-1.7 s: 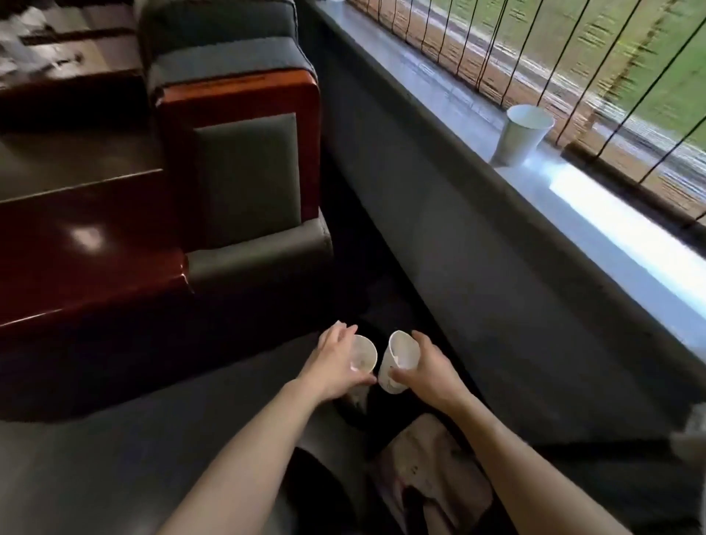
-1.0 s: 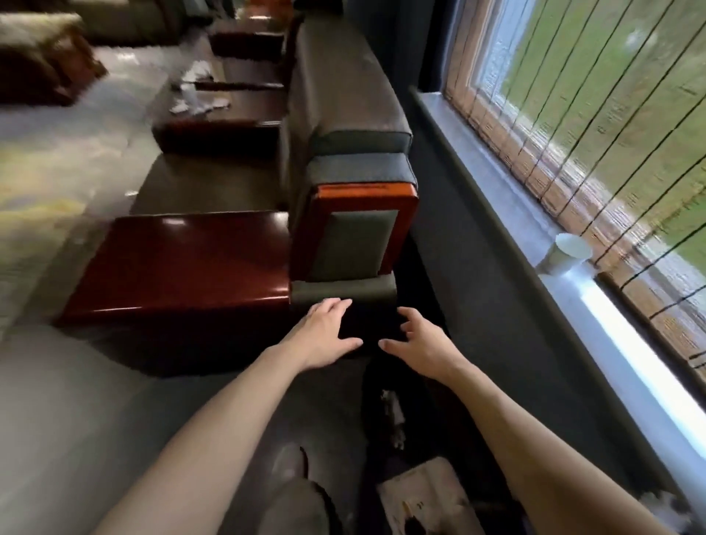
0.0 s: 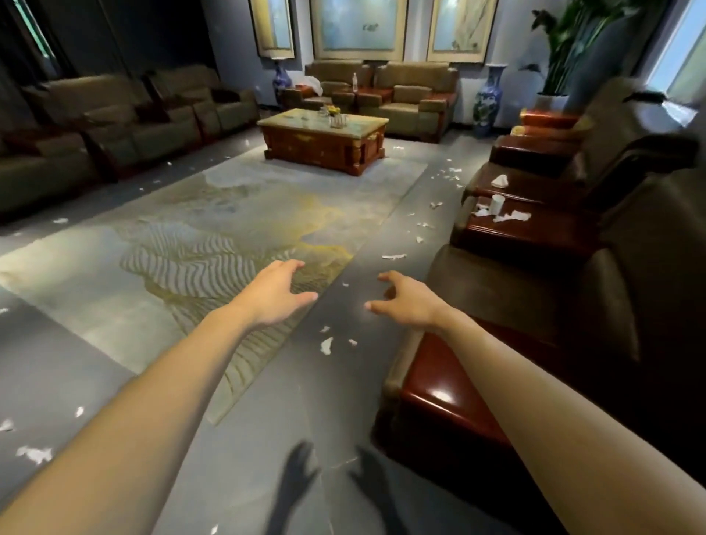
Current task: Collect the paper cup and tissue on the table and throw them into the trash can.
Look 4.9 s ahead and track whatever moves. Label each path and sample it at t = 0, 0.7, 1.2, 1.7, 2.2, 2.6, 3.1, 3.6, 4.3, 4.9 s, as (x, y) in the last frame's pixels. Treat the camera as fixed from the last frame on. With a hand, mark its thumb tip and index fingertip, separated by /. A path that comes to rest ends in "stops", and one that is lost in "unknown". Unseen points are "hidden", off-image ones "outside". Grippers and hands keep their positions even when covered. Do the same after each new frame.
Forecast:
white paper cup: (496, 204) (496, 204) (496, 204) (496, 204) (498, 204) (500, 216) (501, 211) (509, 205) (489, 196) (490, 191)
long torn white tissue: (514, 216) (514, 216) (514, 216) (514, 216) (514, 216) (514, 216) (506, 217) (507, 188) (495, 183) (498, 182)
torn white tissue piece: (482, 211) (482, 211) (482, 211) (482, 211) (482, 211) (482, 211) (482, 211) (482, 211) (485, 208) (489, 167)
left hand: (318, 293)/(302, 261) (346, 159)/(343, 147) (418, 142)/(422, 132) (482, 141)/(488, 135) (496, 187)/(507, 180) (496, 203)/(507, 191) (498, 199)/(508, 187) (508, 192)/(516, 181) (490, 184)/(496, 176) (490, 179)/(496, 168)
right hand: (363, 304)/(377, 276) (365, 165)/(377, 161) (428, 148)/(439, 148) (491, 155)/(504, 158) (501, 197)/(515, 201) (505, 212)/(520, 210) (511, 214)/(511, 217) (509, 185)/(506, 189) (482, 207)/(494, 211) (493, 171)/(493, 170)

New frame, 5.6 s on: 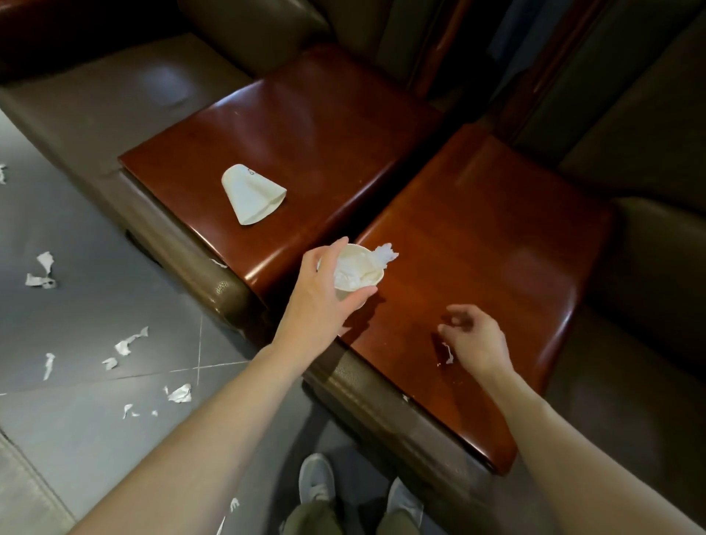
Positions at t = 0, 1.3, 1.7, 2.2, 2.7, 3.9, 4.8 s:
white paper cup: (356, 271) (383, 292) (320, 263) (163, 204) (138, 175) hidden hidden
crushed white paper cup: (252, 194) (252, 194) (252, 194) (252, 194) (231, 169) hidden hidden
long torn white tissue: (377, 259) hidden hidden (172, 187) (146, 157) hidden hidden
torn white tissue piece: (353, 274) (387, 294) (311, 261) (132, 191) (110, 154) hidden hidden
tiny tissue scrap: (448, 355) (407, 279) hidden hidden hidden hidden hidden
left hand: (373, 284)/(345, 233) (405, 312)/(367, 241) (337, 281)/(299, 213) (186, 212)/(120, 159) (160, 180)/(92, 133) unknown
right hand: (443, 324)/(447, 305) (409, 258)/(401, 261) (315, 243)/(303, 218) (234, 184)/(271, 151) (207, 176)/(240, 141) unknown

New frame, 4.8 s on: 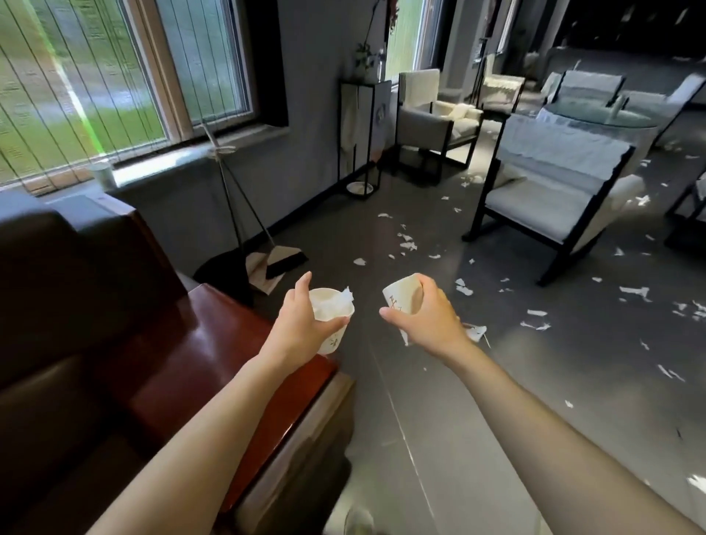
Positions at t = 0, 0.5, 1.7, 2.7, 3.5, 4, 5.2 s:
white paper cup: (330, 318) (326, 219) (211, 227) hidden hidden hidden hidden
crushed white paper cup: (404, 300) (361, 203) (216, 221) hidden hidden hidden hidden
long torn white tissue: (344, 299) (331, 208) hidden hidden hidden hidden hidden
torn white tissue piece: (328, 308) (323, 214) (212, 227) hidden hidden hidden hidden
beige long-handled dustpan: (260, 270) (260, 270) (260, 270) (260, 270) (260, 270) (260, 270) (228, 147)
left hand: (347, 315)/(308, 269) (336, 214)/(304, 195) (219, 224)/(193, 229) (208, 150)/(185, 146) (235, 129)/(217, 122) (222, 132)/(208, 126) (228, 135)/(213, 134)
right hand: (381, 306)/(412, 273) (349, 201)/(362, 185) (214, 218)/(212, 215) (211, 145)/(212, 142) (244, 127)/(244, 126) (232, 128)/(236, 128) (214, 120)/(210, 118)

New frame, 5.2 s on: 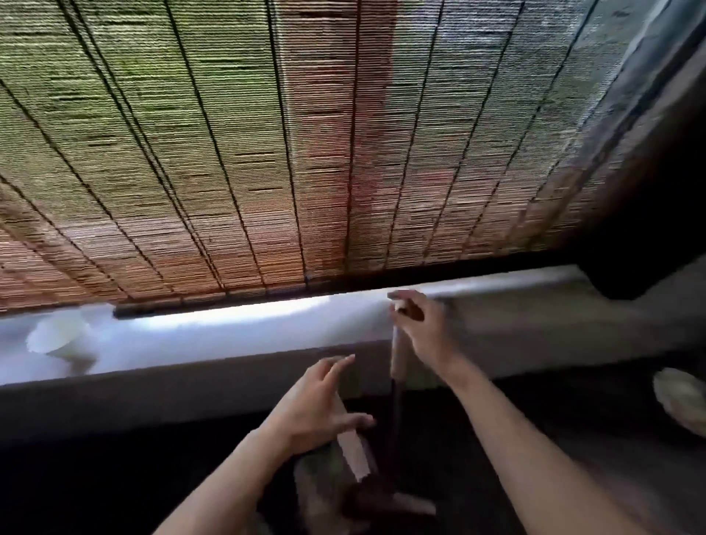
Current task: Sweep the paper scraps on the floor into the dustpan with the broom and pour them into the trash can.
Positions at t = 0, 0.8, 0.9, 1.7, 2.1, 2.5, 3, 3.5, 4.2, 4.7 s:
broom with white grip: (397, 397) outside outside outside outside outside outside outside outside hidden
beige long-handled dustpan: (329, 491) (370, 499) (385, 510) outside outside outside outside outside outside outside
left hand: (376, 416)/(358, 347) outside/(497, 533) outside outside outside outside outside outside unknown
right hand: (388, 311)/(384, 296) outside outside unknown

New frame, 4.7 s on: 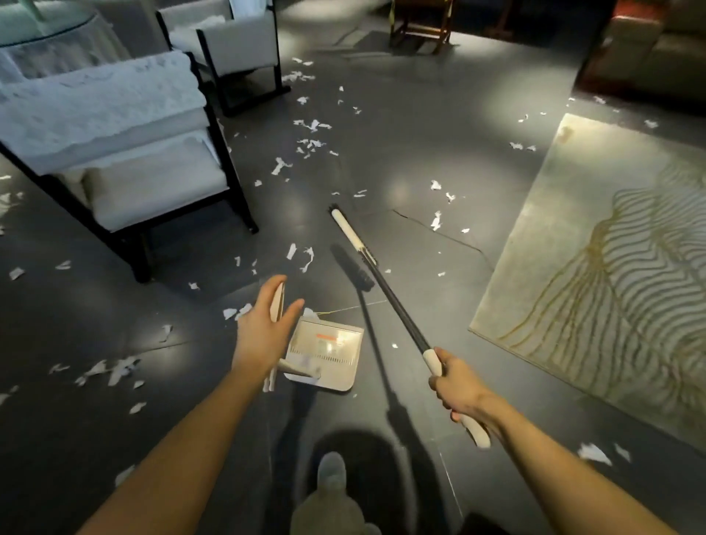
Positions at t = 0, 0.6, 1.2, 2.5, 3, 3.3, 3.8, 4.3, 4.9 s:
broom with white grip: (402, 314) (439, 131) (447, 28) outside outside outside outside outside outside
beige long-handled dustpan: (324, 354) (398, 142) (420, 52) outside outside outside outside outside outside
left hand: (298, 299)/(284, 274) (394, 104)/(386, 92) (400, 24)/(397, 16) outside outside outside outside outside outside
right hand: (433, 378)/(426, 353) (457, 168)/(450, 163) (461, 50)/(455, 47) outside outside outside outside outside outside

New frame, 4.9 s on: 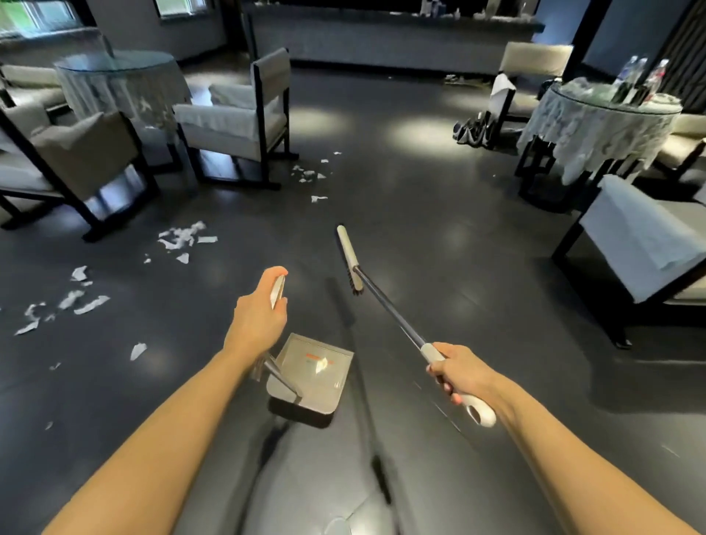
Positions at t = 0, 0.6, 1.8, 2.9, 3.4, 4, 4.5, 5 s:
broom with white grip: (395, 314) (396, 165) (390, 75) (349, 46) (312, 41) (269, 34) (230, 32) (198, 33)
beige long-handled dustpan: (311, 374) (353, 184) (374, 75) (344, 51) (311, 43) (271, 38) (237, 35) (205, 36)
left hand: (280, 295)/(284, 270) (335, 150)/(335, 139) (362, 61)/(363, 54) (333, 41)/(330, 38) (299, 34)/(296, 31) (260, 31)/(257, 28) (225, 28)/(221, 26) (195, 30)/(190, 28)
right hand: (437, 373)/(429, 367) (416, 185)/(409, 184) (400, 83)/(396, 84) (357, 51)/(355, 51) (320, 45)/(318, 45) (278, 38)/(277, 37) (240, 35)/(238, 36) (208, 35)/(206, 37)

